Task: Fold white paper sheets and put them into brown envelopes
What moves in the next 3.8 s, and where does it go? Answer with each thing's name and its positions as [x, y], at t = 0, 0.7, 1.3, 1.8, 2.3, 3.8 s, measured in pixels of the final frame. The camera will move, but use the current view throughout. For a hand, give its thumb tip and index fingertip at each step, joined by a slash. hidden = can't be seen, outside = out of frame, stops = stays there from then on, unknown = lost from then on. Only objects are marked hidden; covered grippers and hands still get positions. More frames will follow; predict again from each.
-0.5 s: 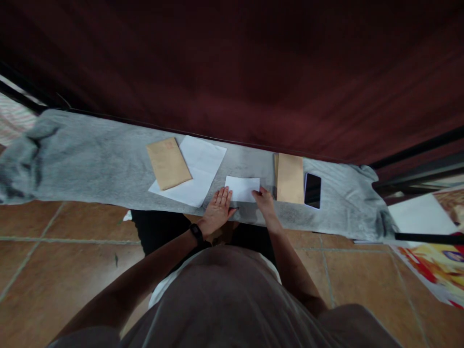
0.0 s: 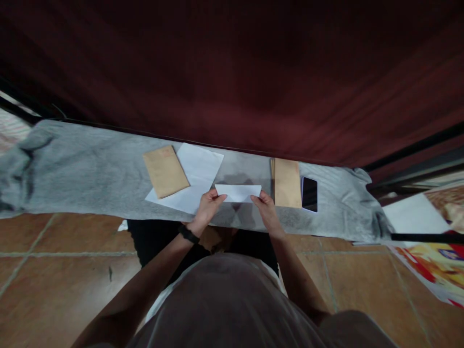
folded white paper: [238, 193] [236, 202] [233, 203] [239, 193] [235, 191] [239, 193]
brown envelope: [165, 171] [165, 171] [165, 171] [165, 170] [182, 182] [184, 180]
left hand: [227, 195]/[226, 188] [225, 217]/[238, 205] [216, 207]/[218, 194] [171, 197]/[175, 195] [190, 197]/[182, 191] [185, 198]/[178, 190]
right hand: [252, 197]/[249, 195] [250, 215]/[242, 206] [249, 215]/[241, 207] [256, 198]/[253, 195] [238, 197]/[238, 189] [200, 199]/[200, 182]

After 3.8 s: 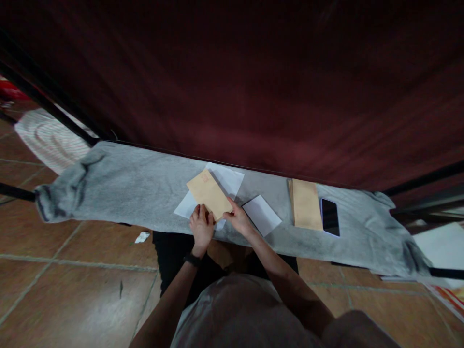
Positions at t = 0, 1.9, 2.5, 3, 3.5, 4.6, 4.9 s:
folded white paper: [262, 215] [262, 215] [262, 215] [262, 215] [266, 214] [266, 226] [265, 225]
brown envelope: [210, 195] [222, 204] [235, 222] [241, 230] [231, 222] [220, 220] [222, 220]
left hand: [210, 213]/[204, 205] [235, 226]/[237, 207] [233, 236]/[239, 209] [238, 243]/[247, 218] [229, 235]/[231, 208] [218, 231]/[223, 208] [218, 234]/[225, 208]

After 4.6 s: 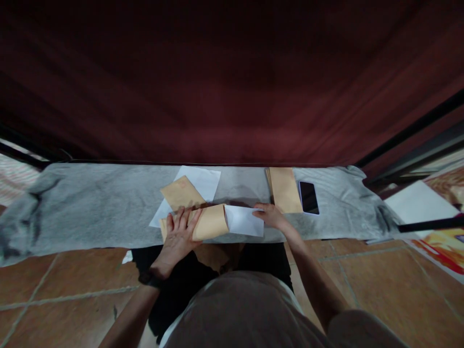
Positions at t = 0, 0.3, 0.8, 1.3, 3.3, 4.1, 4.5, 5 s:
brown envelope: [197, 224] [200, 224] [206, 222] [216, 220] [239, 207] [242, 207] [243, 197] [240, 202]
left hand: [199, 236]/[199, 211] [199, 238]/[201, 211] [205, 236]/[208, 208] [216, 235]/[220, 206] [239, 226]/[237, 192] [221, 195]/[214, 189] [236, 212]/[234, 211] [238, 215]/[234, 207]
right hand: [253, 213]/[251, 213] [252, 214]/[249, 214] [249, 209]/[246, 205] [249, 214]/[245, 214] unknown

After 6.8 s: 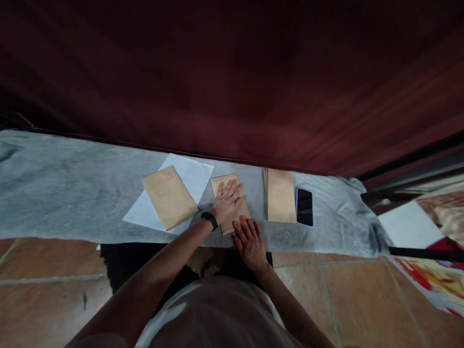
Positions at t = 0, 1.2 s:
left hand: [240, 199]/[241, 187] [240, 227]/[244, 214]

